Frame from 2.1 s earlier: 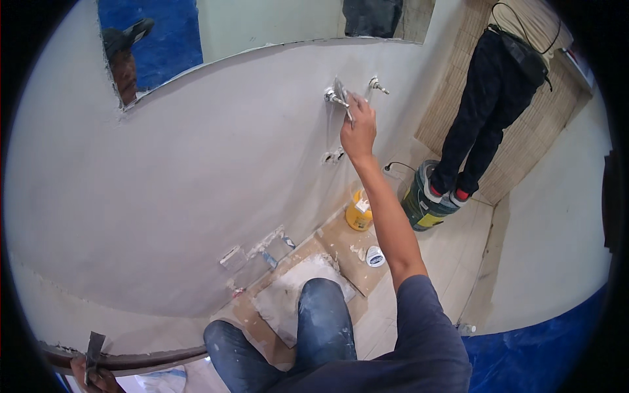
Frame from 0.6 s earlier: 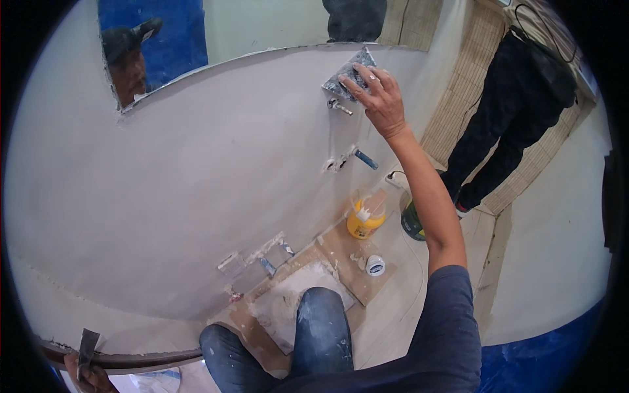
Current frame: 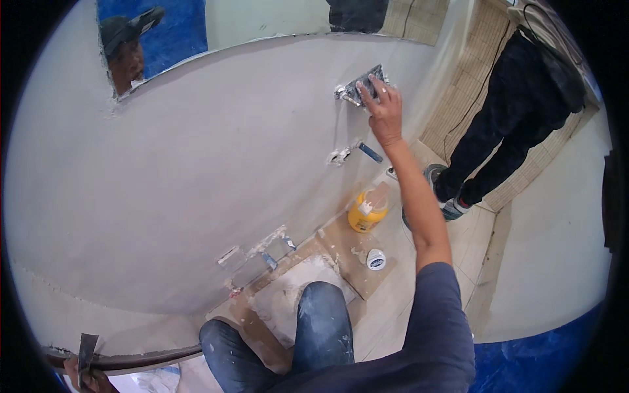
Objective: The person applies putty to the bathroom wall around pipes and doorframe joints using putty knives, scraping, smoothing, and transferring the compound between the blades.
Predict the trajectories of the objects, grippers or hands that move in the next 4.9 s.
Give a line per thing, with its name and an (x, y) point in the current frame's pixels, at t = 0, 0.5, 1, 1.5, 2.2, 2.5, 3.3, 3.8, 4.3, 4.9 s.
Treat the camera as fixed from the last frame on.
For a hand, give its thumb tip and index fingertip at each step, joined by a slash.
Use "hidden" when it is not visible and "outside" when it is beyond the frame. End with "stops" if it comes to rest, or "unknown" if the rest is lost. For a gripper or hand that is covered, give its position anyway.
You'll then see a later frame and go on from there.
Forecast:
wide steel putty knife: (365, 85) (377, 118) (361, 89) (376, 80) (404, 101) (292, 209) (254, 310) (247, 320) (403, 116) (353, 76)
wide steel putty knife: (86, 355) (88, 341) (86, 343) (85, 342) (88, 348) (97, 333) (180, 328) (200, 336) (74, 358) (64, 353)
left hand: (75, 365)/(74, 352) (75, 351)/(73, 341) (74, 355)/(72, 347) (74, 356)/(75, 348) (79, 359)/(75, 347) (96, 353)/(82, 342) (155, 332)/(162, 325) (174, 337)/(177, 329) unknown
right hand: (377, 103)/(358, 83) (379, 137)/(376, 112) (366, 112)/(356, 82) (383, 98)/(381, 75) (420, 101)/(408, 92) (316, 230)/(309, 203) (256, 309)/(250, 287) (249, 321)/(249, 306) (405, 123)/(405, 114) (359, 76)/(359, 68)

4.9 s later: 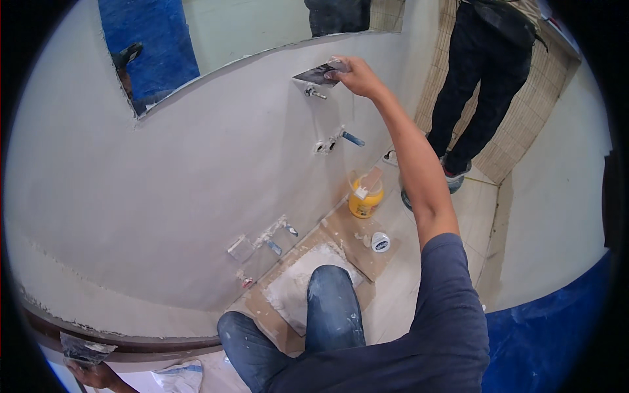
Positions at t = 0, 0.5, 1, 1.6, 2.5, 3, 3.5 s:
wide steel putty knife: (322, 74) (323, 74) (350, 57) (323, 73) (335, 85) (337, 77) (344, 93)
right hand: (327, 73)/(327, 66) (330, 75)/(327, 66) (351, 57)/(356, 46) (328, 71)/(333, 57) (333, 83)/(339, 78) (335, 75)/(344, 66) (340, 91)/(346, 85)

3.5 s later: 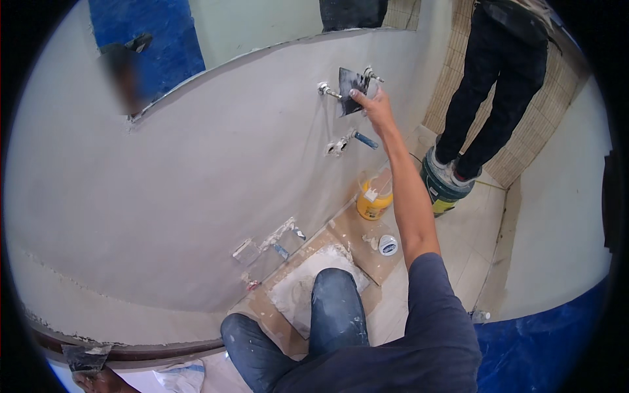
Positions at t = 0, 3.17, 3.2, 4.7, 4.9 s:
wide steel putty knife: (354, 91) (332, 75) (332, 74) (254, 306) (256, 310)
wide steel putty knife: (85, 358) (89, 362) (90, 361) (247, 348) (258, 348)
left hand: (81, 351)/(72, 355) (84, 356)/(78, 366) (85, 356)/(79, 366) (227, 342)/(233, 334) (239, 337)/(244, 329)
right hand: (350, 89)/(356, 82) (341, 68)/(344, 53) (341, 67)/(343, 53) (258, 298)/(250, 300) (258, 306)/(249, 302)

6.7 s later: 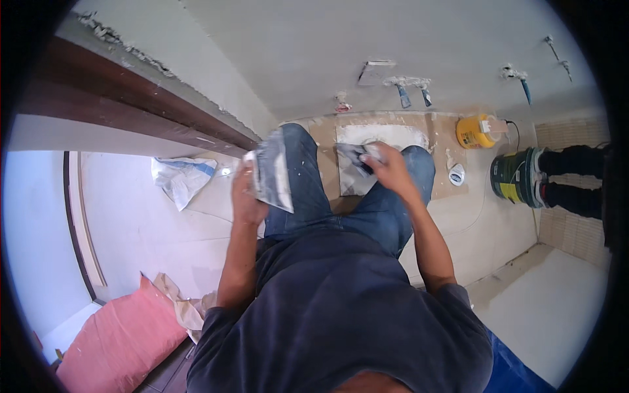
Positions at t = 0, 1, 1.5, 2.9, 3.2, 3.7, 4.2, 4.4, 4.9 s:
wide steel putty knife: (358, 157) (319, 158) (288, 131) (378, 186) (377, 186) (369, 147) (360, 113) (337, 106) (310, 129)
wide steel putty knife: (269, 172) (234, 187) (238, 190) (328, 186) (330, 183) (302, 150) (305, 143) (323, 152) (308, 174)
left hand: (250, 163)/(259, 153) (215, 183)/(221, 170) (218, 187)/(223, 174) (308, 174)/(314, 169) (312, 164)/(319, 158) (282, 134)/(289, 127) (289, 130)/(306, 123) (301, 135)/(318, 128) (286, 146)/(295, 142)
right hand: (364, 156)/(363, 148) (328, 158)/(323, 151) (299, 134)/(294, 130) (387, 179)/(381, 170) (386, 173)/(378, 163) (378, 152)/(370, 139) (386, 122)/(367, 112) (351, 128)/(333, 122) (363, 162)/(335, 142)

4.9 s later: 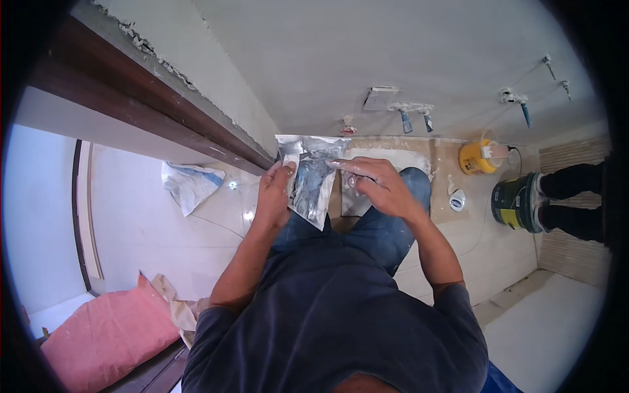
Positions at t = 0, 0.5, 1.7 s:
wide steel putty knife: (314, 146) (305, 160) (272, 173)
wide steel putty knife: (310, 189) (314, 184) (263, 207)
left hand: (291, 161)/(299, 157) (297, 173)/(311, 172) (251, 193)/(265, 190)
right hand: (360, 180)/(336, 159) (349, 181)/(324, 175) unknown

